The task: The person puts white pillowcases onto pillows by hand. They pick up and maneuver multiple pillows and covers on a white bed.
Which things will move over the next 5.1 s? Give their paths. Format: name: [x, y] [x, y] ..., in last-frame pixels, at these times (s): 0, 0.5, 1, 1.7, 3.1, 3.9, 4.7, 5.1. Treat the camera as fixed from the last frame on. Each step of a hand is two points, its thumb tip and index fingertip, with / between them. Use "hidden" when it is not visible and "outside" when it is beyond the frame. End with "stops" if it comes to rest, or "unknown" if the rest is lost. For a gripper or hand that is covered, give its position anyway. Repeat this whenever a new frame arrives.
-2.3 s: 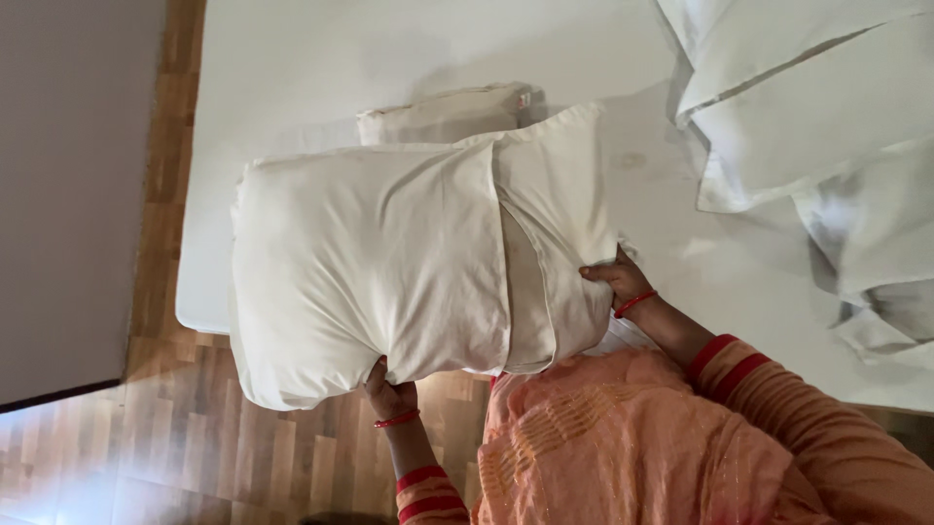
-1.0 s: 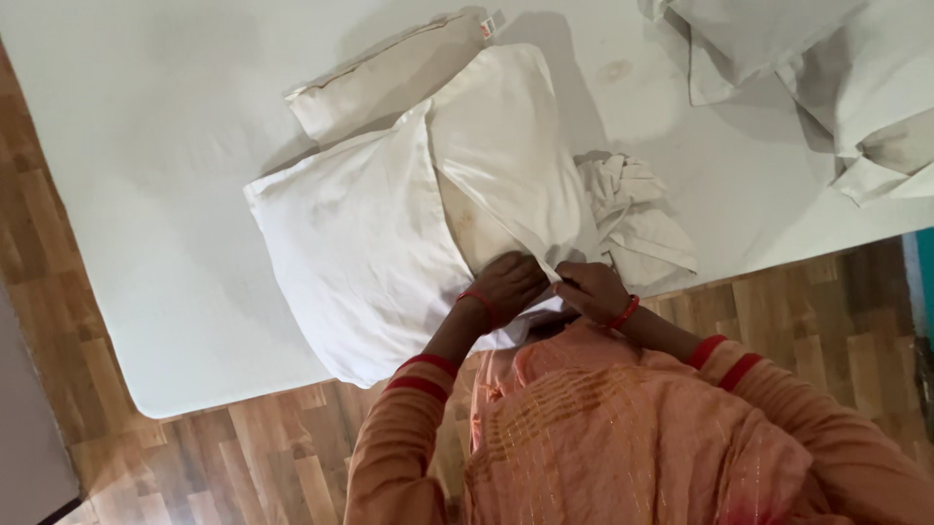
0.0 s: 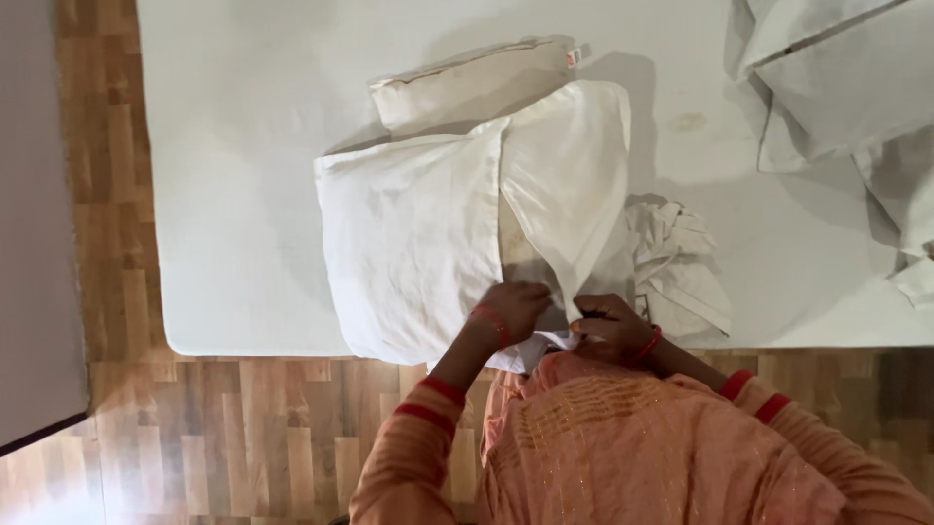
pillow in white pillowcase: [474, 233] [484, 234] [488, 234] [484, 229] [471, 221] [477, 201] [493, 197] [488, 202]
left hand: [533, 313]/[546, 301] [526, 277]/[495, 266] [512, 268]/[503, 252] [536, 272]/[527, 248] [514, 308]/[500, 279] [521, 312]/[512, 304] [548, 322]/[539, 307] [551, 316]/[541, 300]
right hand: [574, 332]/[573, 326] [552, 295]/[553, 290] [538, 243]/[550, 243] [537, 245]/[527, 239] [558, 310]/[551, 302] [540, 297]/[528, 285] [553, 314]/[547, 303] [544, 261]/[544, 262]

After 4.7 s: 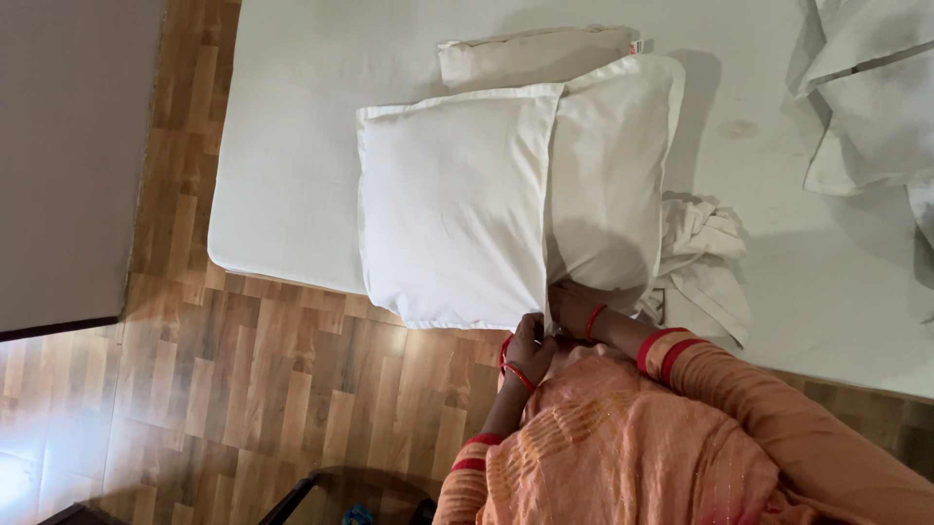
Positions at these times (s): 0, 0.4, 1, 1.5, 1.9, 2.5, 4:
pillow in white pillowcase: [515, 201] [509, 205] [503, 210] [503, 210] [510, 210] [518, 207] [653, 150]
left hand: [550, 336]/[543, 320] [554, 330]/[547, 312] [544, 284]/[545, 241] [552, 298]/[564, 248] [557, 315]/[578, 272] [553, 302]/[562, 280] [588, 234]/[571, 211]
right hand: [556, 329]/[552, 317] [556, 274]/[556, 275] [551, 234]/[560, 229] [540, 170]/[558, 164] [574, 148]/[589, 139] [566, 159]/[580, 118] [797, 256]/[812, 251]

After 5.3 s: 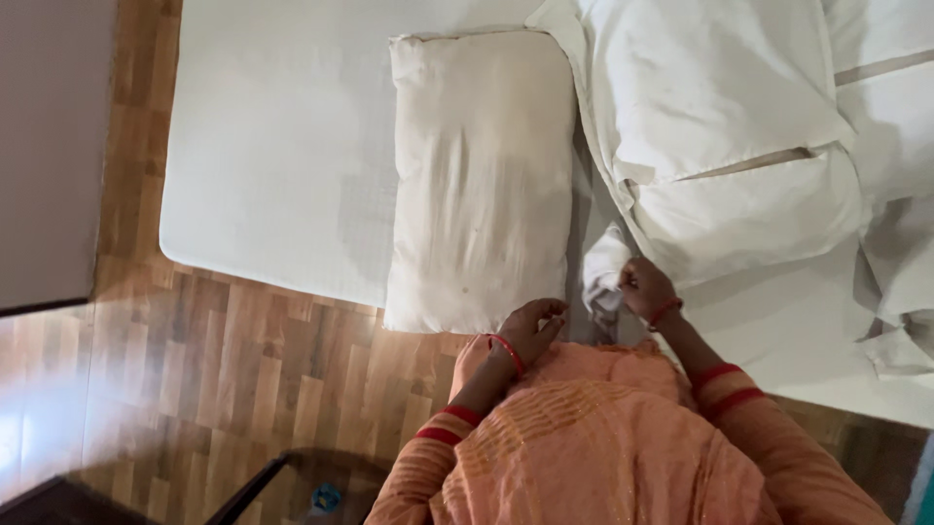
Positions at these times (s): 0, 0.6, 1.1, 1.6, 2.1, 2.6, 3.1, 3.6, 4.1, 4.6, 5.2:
white pillowcase: [606, 274] [536, 255] [408, 284] [413, 286] [495, 234] [442, 280] [465, 279] [472, 262] [430, 257] [426, 263] [461, 250]
left hand: [560, 321]/[561, 303] [520, 283]/[535, 268] [396, 274]/[432, 250] [423, 296]/[445, 269] [438, 281]/[437, 269] [298, 247]/[296, 237] [307, 255]/[309, 242] [396, 304]/[427, 277] [429, 322]/[456, 308] [464, 319]/[467, 335] [464, 270]/[458, 255]
right hand: [622, 283]/[624, 280] [523, 333]/[515, 311] [492, 321]/[495, 267] [472, 278]/[472, 249] [577, 206]/[582, 193] [629, 199]/[630, 184] [673, 112]/[671, 108] [369, 173]/[363, 168] [415, 329]/[386, 310] [477, 331]/[450, 310] [490, 360]/[475, 348]

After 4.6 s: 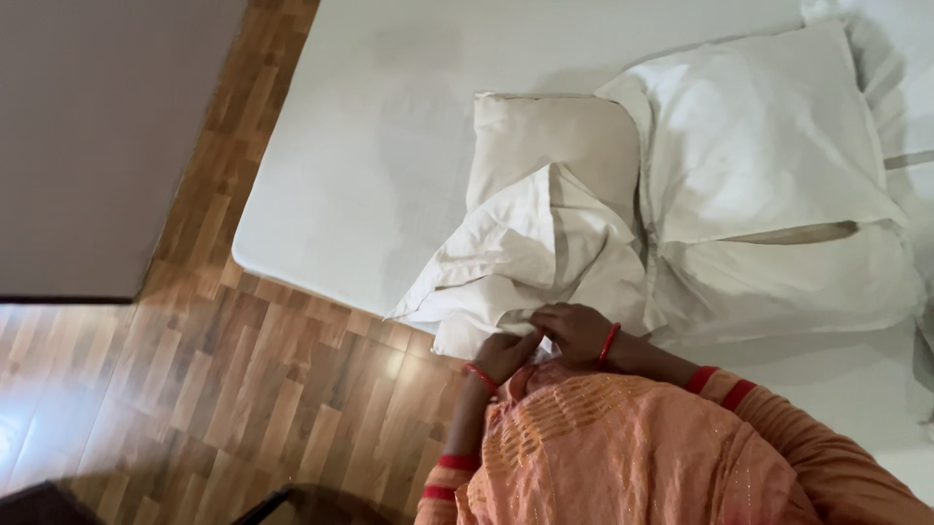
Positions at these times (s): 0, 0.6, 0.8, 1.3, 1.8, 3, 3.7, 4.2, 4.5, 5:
cream pillow with tag: [562, 153] [562, 153] [562, 153] [562, 153] [562, 153] [562, 153] [562, 153] [562, 153] [636, 162] [588, 176]
white pillowcase: [525, 262] [548, 263] [553, 266] [535, 263] [524, 272] [510, 272] [499, 292] [405, 340] [409, 329] [390, 350]
left hand: [535, 330]/[532, 350] [528, 290]/[522, 276] [477, 230]/[467, 224] [563, 325]/[562, 322] [518, 355]/[513, 323] [473, 316]/[469, 286] [445, 370]/[431, 304] [462, 379]/[444, 315] [428, 390]/[406, 327] [416, 392]/[389, 331]
right hand: [547, 345]/[522, 320] [556, 375]/[542, 361] [569, 370]/[544, 355] [551, 374]/[532, 369] [550, 382]/[531, 375] [546, 353]/[522, 329] [514, 296]/[501, 264] [607, 285]/[662, 266] [581, 265]/[650, 279] [599, 257]/[613, 259]

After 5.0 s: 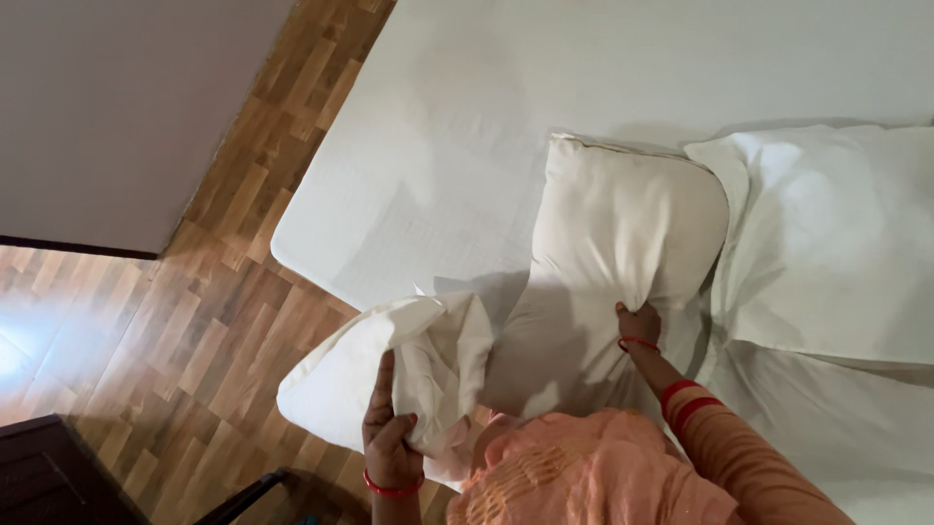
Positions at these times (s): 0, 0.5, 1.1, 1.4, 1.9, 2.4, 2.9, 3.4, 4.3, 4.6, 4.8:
cream pillow with tag: [613, 280] [689, 245] [806, 348] [836, 326] [767, 318] [761, 321] [709, 301] [654, 303] [654, 298] [642, 298] [639, 295]
white pillowcase: [391, 376] [385, 314] [475, 292] [479, 286] [473, 295] [467, 295] [456, 275] [447, 281] [415, 276] stops
left hand: [410, 423]/[392, 356] [401, 351]/[387, 269] [502, 323]/[505, 277] [498, 340]/[500, 295] [487, 350]/[492, 304] [501, 319]/[507, 276] [507, 277]/[510, 231] [493, 285]/[482, 256] [480, 234]/[476, 232] [471, 238]/[479, 237] [470, 251]/[480, 244]
right hand: [616, 302]/[630, 305] [734, 253]/[749, 238] [765, 349]/[793, 328] [693, 321]/[748, 282] [688, 313]/[717, 281] [743, 335]/[768, 313] [715, 326]/[723, 293] [648, 336]/[638, 308] [614, 358]/[597, 352] [597, 370]/[587, 363] [588, 376]/[586, 362]

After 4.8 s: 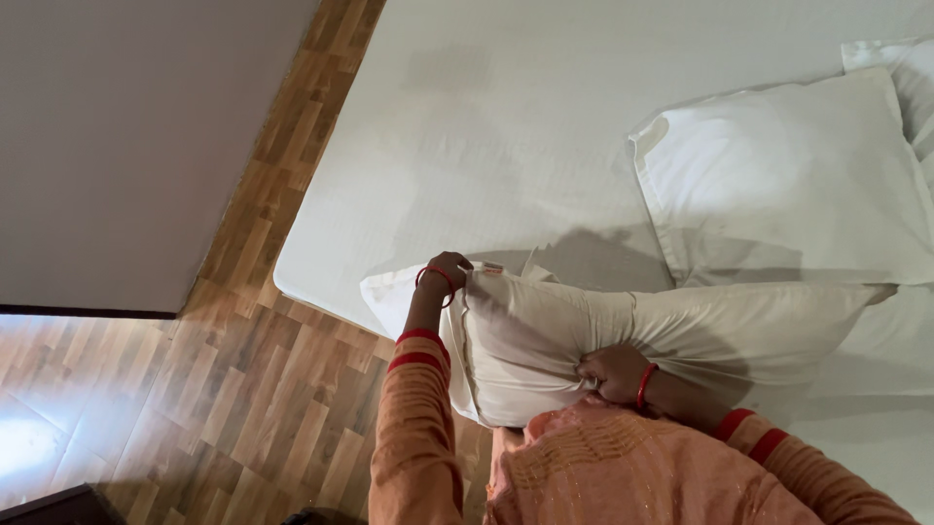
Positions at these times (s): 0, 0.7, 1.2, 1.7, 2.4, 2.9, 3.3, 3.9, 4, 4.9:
cream pillow with tag: [642, 338] [653, 330] [664, 327] [676, 317] [667, 308] [660, 291] [663, 270] [667, 269] [671, 272] [687, 294]
white pillowcase: [401, 302] [427, 319] [428, 314] [463, 327] [462, 321] [469, 284] [487, 259] [505, 250] [502, 251] [503, 268]
left hand: [460, 277]/[469, 268] [480, 294]/[474, 290] [485, 285]/[479, 280] [537, 335]/[525, 323] [516, 344]/[506, 340] [506, 321]/[486, 323] [487, 333]/[468, 333] [474, 332]/[471, 330] [493, 336]/[489, 332] [540, 325]/[533, 326]
right hand: [591, 395]/[587, 381] [529, 340]/[508, 288] [526, 349]/[503, 302] [544, 309]/[544, 299] [569, 359]/[557, 341] [581, 290]/[578, 282] [604, 261]/[599, 249] [626, 241]/[622, 237] [629, 236]/[627, 231] [608, 281]/[606, 268]

